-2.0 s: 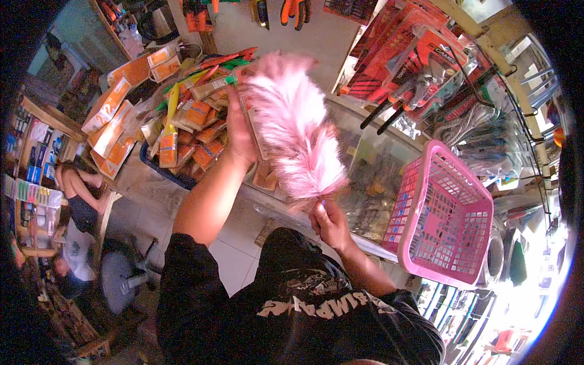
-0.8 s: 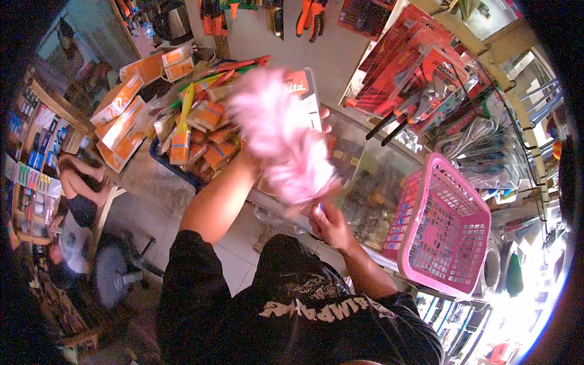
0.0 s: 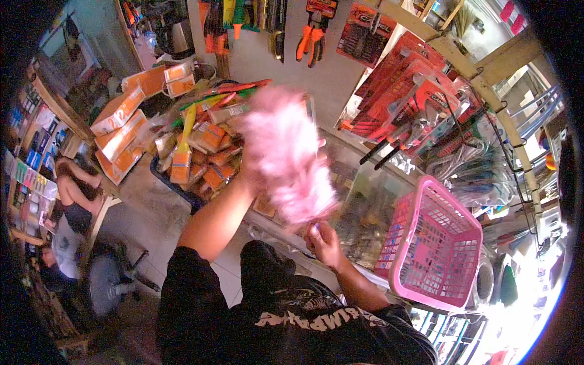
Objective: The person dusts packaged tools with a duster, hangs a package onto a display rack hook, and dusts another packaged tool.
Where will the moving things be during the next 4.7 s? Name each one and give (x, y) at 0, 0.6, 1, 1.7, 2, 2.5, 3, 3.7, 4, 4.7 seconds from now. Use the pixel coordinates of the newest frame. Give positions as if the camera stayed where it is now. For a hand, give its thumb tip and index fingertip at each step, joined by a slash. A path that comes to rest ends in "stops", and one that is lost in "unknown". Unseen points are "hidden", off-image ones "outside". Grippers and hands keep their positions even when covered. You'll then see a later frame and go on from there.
pink feather duster: (288, 159) (283, 165) (327, 165) (302, 191) (311, 195) (297, 212) (336, 199) (308, 216) (314, 207) (343, 205)
Makita tool package: (290, 137) (296, 131) (285, 149) (322, 156) (319, 165) (314, 181) (306, 206) (330, 185) (335, 180) (327, 196)
left hand: (252, 121)/(298, 120) (265, 128)/(297, 108) (256, 116)/(305, 118) (294, 129)/(346, 151) (258, 153)/(329, 145) (282, 166)/(340, 171) (261, 184)/(320, 166) (290, 164)/(347, 167) (289, 166)/(342, 165) (295, 171)/(344, 162)
right hand: (312, 224)/(309, 235) (310, 232)/(313, 223) (318, 231)/(316, 242) (336, 255)/(336, 254) (340, 262)/(336, 252) (343, 267)/(338, 271) (348, 272)/(342, 268) (345, 276)/(338, 272) (347, 269)/(339, 268) (358, 270)/(352, 274)

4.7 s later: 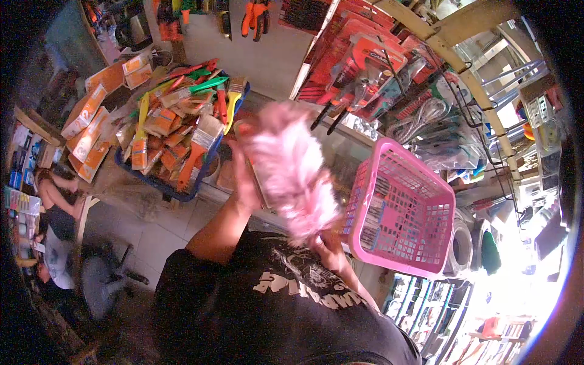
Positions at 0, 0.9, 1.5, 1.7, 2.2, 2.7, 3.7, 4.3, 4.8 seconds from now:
pink feather duster: (294, 172) (274, 187) (306, 172) (273, 186) (273, 188) (264, 201) (293, 182) (287, 188) (289, 187)
Makita tool package: (265, 162) (282, 159) (259, 170) (272, 157) (271, 162) (275, 167) (253, 180) (250, 181) (249, 184)
left hand: (230, 141)/(279, 127) (254, 139)/(302, 144) (220, 152)/(266, 135) (231, 151)/(277, 141) (230, 152)/(280, 147) (237, 155)/(285, 152) (218, 160)/(261, 145) (230, 177)/(270, 158) (219, 169)/(264, 151)
right hand: (314, 236)/(311, 241) (310, 248)/(304, 247) (315, 243)/(310, 244) (308, 247)/(306, 245) (310, 248)/(305, 244) (307, 251)/(306, 248) (306, 250)/(304, 252) (306, 255)/(302, 253) (305, 254)/(300, 256)

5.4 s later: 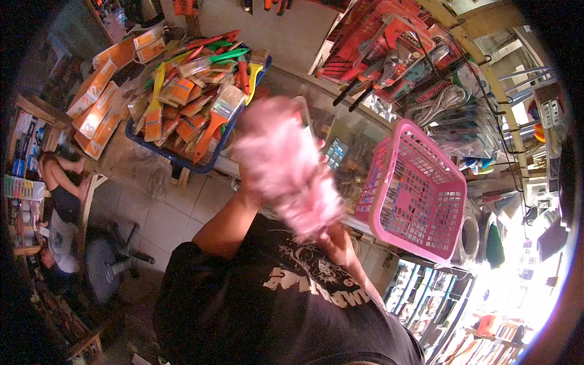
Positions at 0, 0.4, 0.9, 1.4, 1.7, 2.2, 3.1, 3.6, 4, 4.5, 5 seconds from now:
pink feather duster: (288, 166) (295, 164) (284, 173) (278, 175) (292, 166) (303, 165) (320, 151) (325, 148) (282, 174) (324, 162) (341, 155)
Makita tool package: (288, 141) (289, 140) (291, 139) (293, 139) (293, 138) (288, 144) (279, 153) (286, 151) (302, 140) (286, 156) (294, 141)
left hand: (258, 127)/(304, 127) (253, 130)/(296, 121) (259, 135)/(303, 132) (259, 128)/(305, 126) (252, 139)/(300, 122) (249, 126)/(306, 118) (245, 129)/(298, 118) (251, 125)/(303, 116) (276, 115)/(323, 124) (269, 136)/(308, 137) (285, 136)/(297, 130)
right hand: (321, 232)/(316, 230) (323, 229)/(319, 234) (323, 230)/(315, 233) (320, 233)/(319, 234) (328, 229)/(320, 232) (335, 227)/(332, 228) (333, 222)/(324, 222) (335, 220)/(327, 222) (325, 230)/(322, 228) (338, 220)/(331, 227) (348, 221)/(344, 220)

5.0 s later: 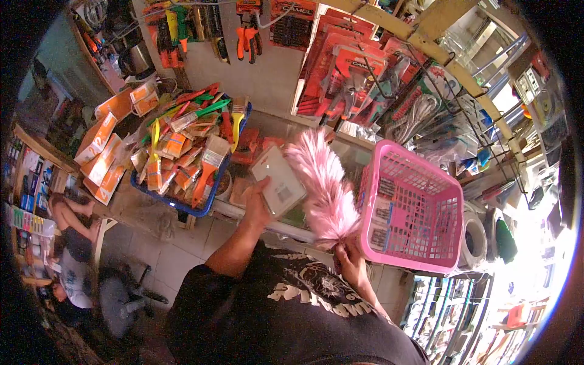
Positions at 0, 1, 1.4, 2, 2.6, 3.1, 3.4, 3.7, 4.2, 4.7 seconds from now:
pink feather duster: (324, 187) (272, 199) (278, 204) (282, 198) (262, 211) (271, 202) (298, 195) (300, 197) (293, 199) (291, 199)
Makita tool package: (277, 181) (259, 181) (252, 197) (253, 195) (263, 188) (266, 187) (255, 190) (261, 192) (260, 193) (264, 196)
left hand: (268, 177)/(280, 170) (235, 171)/(264, 169) (244, 175)/(263, 174) (248, 178)/(271, 180) (250, 180)/(267, 179) (247, 179)/(268, 175) (247, 170)/(270, 168) (254, 167)/(280, 162) (254, 171)/(277, 169) (253, 172)/(287, 173)
right hand: (338, 247)/(335, 247) (298, 249)/(301, 249) (293, 255)/(296, 256) (289, 251)/(293, 248) (285, 250)/(289, 251) (290, 251)/(294, 255) (296, 250)/(299, 255) (300, 251)/(301, 253) (297, 254)/(301, 253) (293, 251)/(298, 249)

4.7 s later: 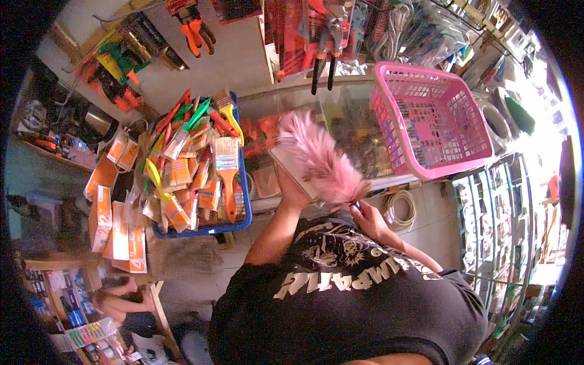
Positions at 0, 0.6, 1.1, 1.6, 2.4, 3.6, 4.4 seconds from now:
pink feather duster: (321, 161) (308, 185) (308, 183) (309, 175) (310, 182) (324, 164) (340, 136)
Makita tool package: (299, 169) (307, 161) (307, 157) (306, 157) (310, 156) (301, 166) (317, 136)
left hand: (276, 151)/(310, 134) (279, 164)/(301, 149) (278, 149)/(307, 134) (288, 158)/(308, 142) (297, 160)/(313, 146) (284, 153)/(308, 141) (282, 132)/(316, 108)
right hand: (351, 209)/(353, 205) (351, 214)/(351, 211) (351, 212)/(350, 207) (351, 213)/(351, 209) (354, 215)/(352, 208) (357, 209)/(355, 202) (378, 193)/(373, 187)

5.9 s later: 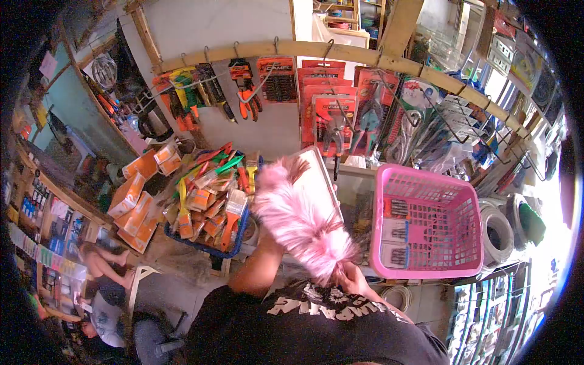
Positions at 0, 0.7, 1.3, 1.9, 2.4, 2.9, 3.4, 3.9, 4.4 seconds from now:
pink feather duster: (301, 223) (304, 216) (297, 230) (302, 220) (288, 233) (284, 237) (282, 232) (277, 227) (293, 222)
Makita tool package: (308, 190) (307, 188) (303, 195) (298, 206) (294, 207) (294, 208) (289, 207) (269, 218) (272, 216)
left hand: (274, 181)/(316, 176) (265, 180)/(311, 171) (265, 190)/(303, 178) (260, 200)/(292, 187) (268, 219)/(289, 197) (264, 202)/(297, 191) (256, 201)/(293, 189) (240, 210)/(274, 192) (254, 202)/(290, 190)
right hand: (333, 272)/(331, 267) (334, 270)/(331, 269) (335, 271)/(334, 276) (334, 271)/(333, 274) (330, 274)/(329, 271) (327, 275)/(326, 269) (326, 273)/(325, 265) (321, 272)/(316, 266) (326, 275)/(324, 267)

